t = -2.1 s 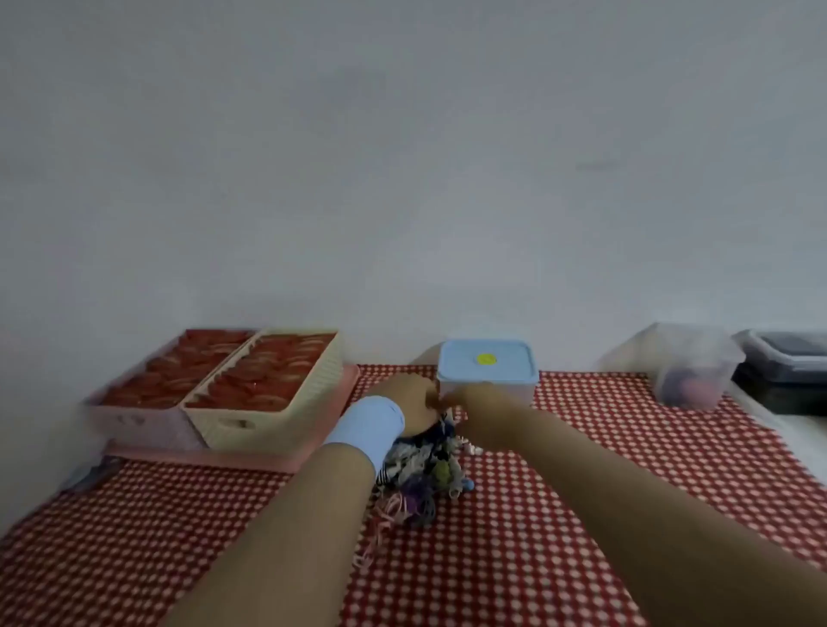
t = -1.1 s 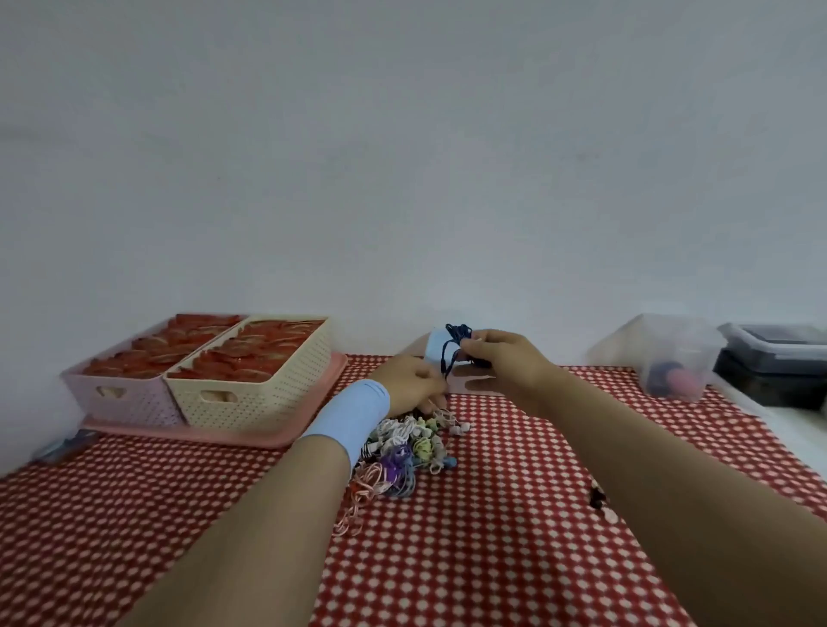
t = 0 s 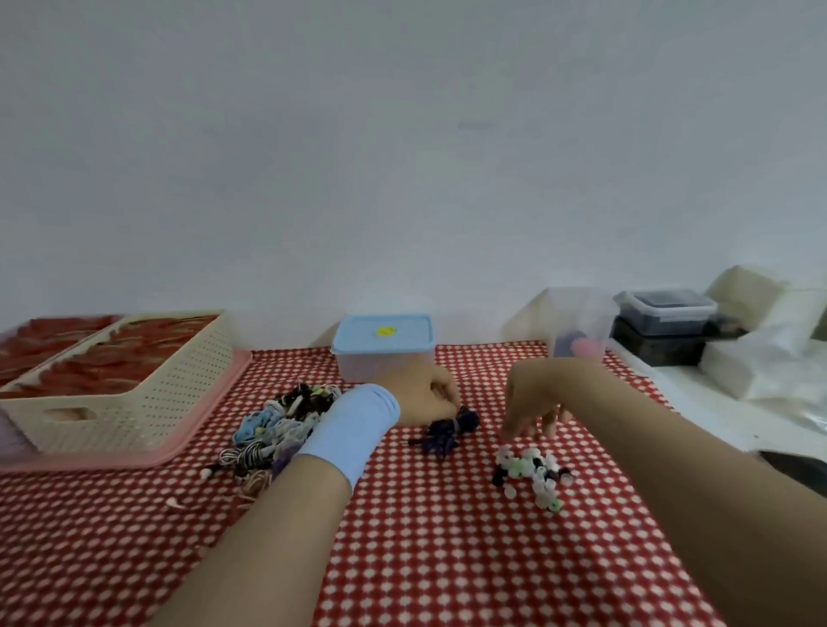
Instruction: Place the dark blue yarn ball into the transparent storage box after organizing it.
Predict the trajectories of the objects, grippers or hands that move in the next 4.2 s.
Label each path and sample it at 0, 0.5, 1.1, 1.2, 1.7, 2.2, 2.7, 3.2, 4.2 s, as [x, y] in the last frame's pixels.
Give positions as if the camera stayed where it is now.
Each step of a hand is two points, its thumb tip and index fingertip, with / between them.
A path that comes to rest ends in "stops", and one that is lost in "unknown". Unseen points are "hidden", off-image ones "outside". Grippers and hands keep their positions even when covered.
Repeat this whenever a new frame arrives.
dark blue bundled earphones: [447, 430] [449, 412] [445, 413] [447, 414] [445, 425] [455, 429] [458, 438] stops
black ear tip: hidden hidden hidden hidden [442, 412] [448, 415] [453, 429] [454, 427] [450, 423]
left hand: [456, 407]/[459, 410] [447, 420]/[448, 413] [436, 408]/[439, 393] [437, 410]/[438, 397] [434, 407]/[446, 405] [440, 407]/[451, 413] [447, 414]/[459, 418] [448, 415]/[458, 419] [443, 410]/[454, 417]
right hand: [507, 435]/[519, 427] [465, 392]/[461, 400] [452, 392]/[439, 398] [451, 392]/[438, 398] [452, 401]/[439, 408] [456, 403]/[442, 409] [461, 422]/[447, 419] [456, 420]/[448, 423] [455, 415]/[443, 414]

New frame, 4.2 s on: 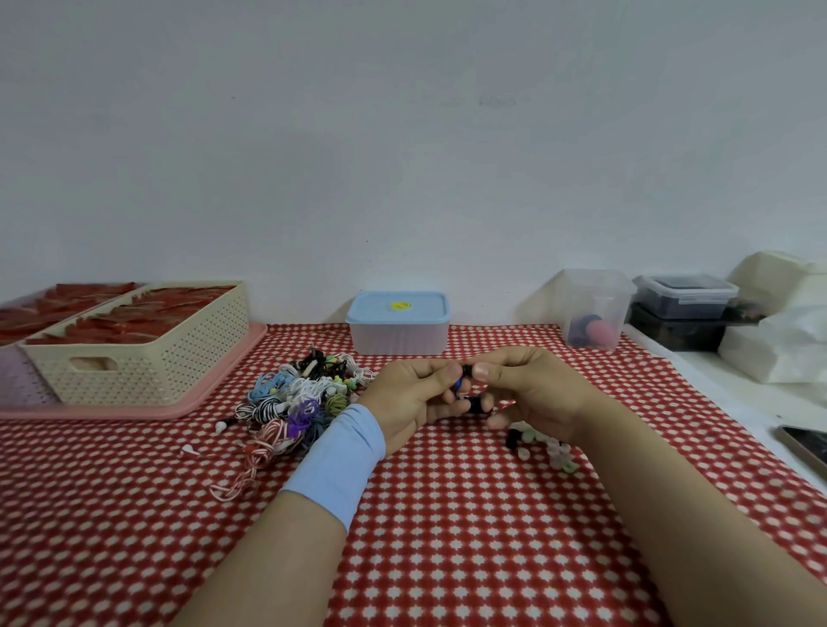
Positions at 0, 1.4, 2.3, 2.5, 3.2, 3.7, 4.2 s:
dark blue bundled earphones: [470, 399] [465, 423] stops
left hand: [459, 370]/[470, 377] [459, 375]/[467, 379] [461, 368]/[468, 358] [459, 368]/[462, 363] [460, 376]/[466, 375] [462, 374]/[471, 372] [461, 367]/[468, 368]
right hand: [472, 372]/[459, 374] [471, 372]/[464, 370] [473, 368]/[467, 373] [471, 367]/[464, 357] [469, 376]/[463, 368] [474, 372]/[461, 373] [472, 368]/[464, 357]

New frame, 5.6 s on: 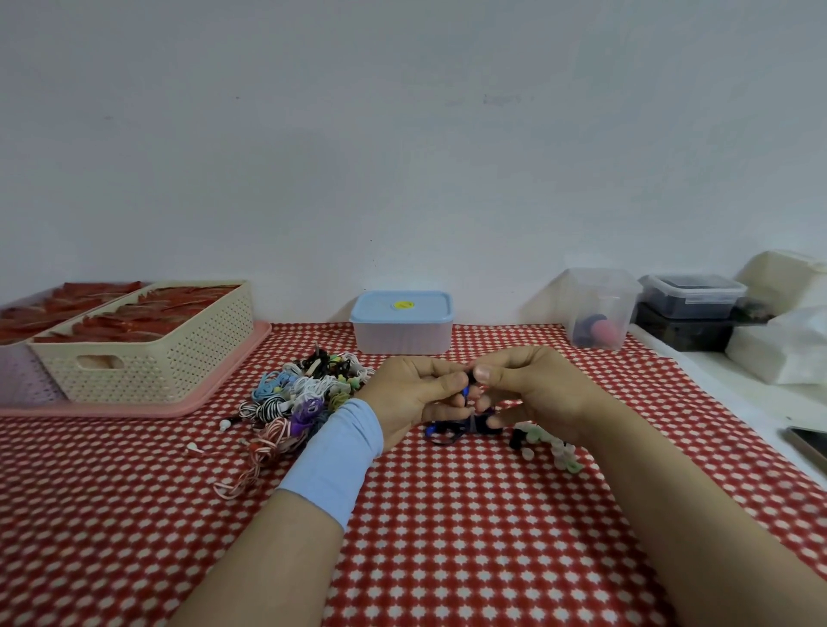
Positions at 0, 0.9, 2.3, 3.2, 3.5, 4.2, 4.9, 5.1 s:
black ear tip: [470, 376] [458, 367] [408, 449] stops
black ear tip: hidden hidden hidden hidden [477, 353] [465, 369] [468, 372] [472, 373]
left hand: [464, 378]/[476, 375] [464, 385]/[470, 351] [441, 421]/[442, 408] [440, 378]/[461, 373] [443, 364]/[456, 366] [452, 369]/[464, 371] [460, 374]/[473, 376] [463, 373]/[477, 374]
right hand: [474, 370]/[463, 378] [461, 368]/[458, 373] [506, 404]/[494, 402] [482, 373]/[473, 378] [478, 358]/[475, 353] [470, 373]/[458, 368] [475, 377]/[457, 372] [477, 377]/[460, 370]

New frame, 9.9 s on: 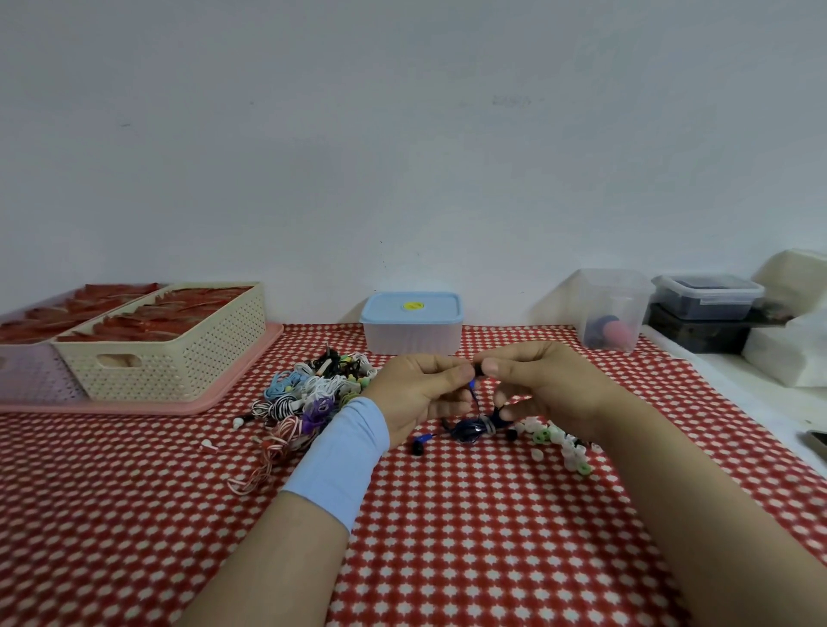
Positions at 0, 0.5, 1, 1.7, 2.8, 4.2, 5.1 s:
dark blue bundled earphones: [479, 425] [479, 431] [478, 428] [474, 426] [474, 426] [446, 389] [412, 293]
light blue box lid: [412, 306] [412, 306] [412, 306] [412, 306] [415, 293] [517, 352] [517, 352]
black ear tip: [478, 368] [476, 375] [455, 364] [455, 397] [455, 397] hidden hidden
left hand: [470, 372]/[479, 370] [472, 378]/[479, 378] [450, 373]/[465, 355] [449, 374]/[443, 361] [391, 285]/[380, 274] [463, 411]/[454, 394] [397, 286]/[411, 286]
right hand: [483, 367]/[468, 368] [480, 378]/[468, 378] [472, 368]/[465, 371] [456, 340]/[449, 345] [430, 302]/[433, 296] [457, 396]/[457, 392] [413, 286]/[419, 288]

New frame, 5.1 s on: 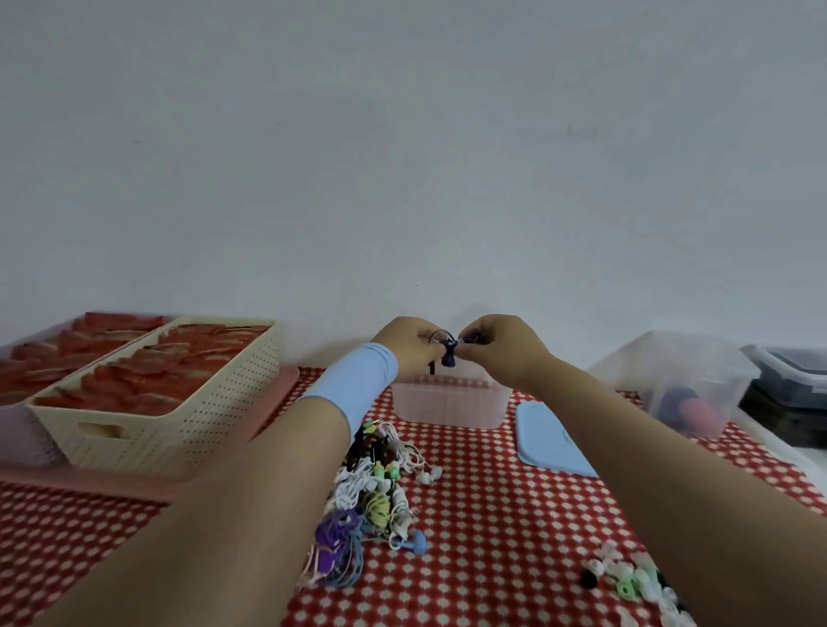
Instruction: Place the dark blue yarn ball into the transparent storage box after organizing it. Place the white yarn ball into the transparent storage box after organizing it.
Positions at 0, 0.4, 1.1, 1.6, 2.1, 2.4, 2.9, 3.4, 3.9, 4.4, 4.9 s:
dark blue bundled earphones: [451, 348] [449, 405] stops
white bundled earphones: [408, 458] [408, 458] [388, 433] [485, 423] [504, 522] [520, 536] [508, 535] [497, 534] [515, 559] [511, 566] [513, 566]
left hand: [438, 347]/[453, 346] [421, 365]/[434, 351] [359, 448]/[378, 414] [450, 401]/[465, 396] [476, 495]/[476, 511] [536, 507]/[546, 518] [574, 548]/[558, 530] [524, 474]/[540, 473] [542, 480]/[561, 483] [541, 496]/[561, 501] [541, 487]/[549, 484]
right hand: [456, 346]/[463, 348] [442, 364]/[448, 352] [387, 446]/[409, 465] [490, 416]/[477, 431] [576, 512]/[544, 491] [589, 548]/[575, 547] [585, 554]/[574, 551] [569, 502]/[558, 500] [566, 493]/[539, 484] [564, 516]/[542, 505] [562, 503]/[554, 496]

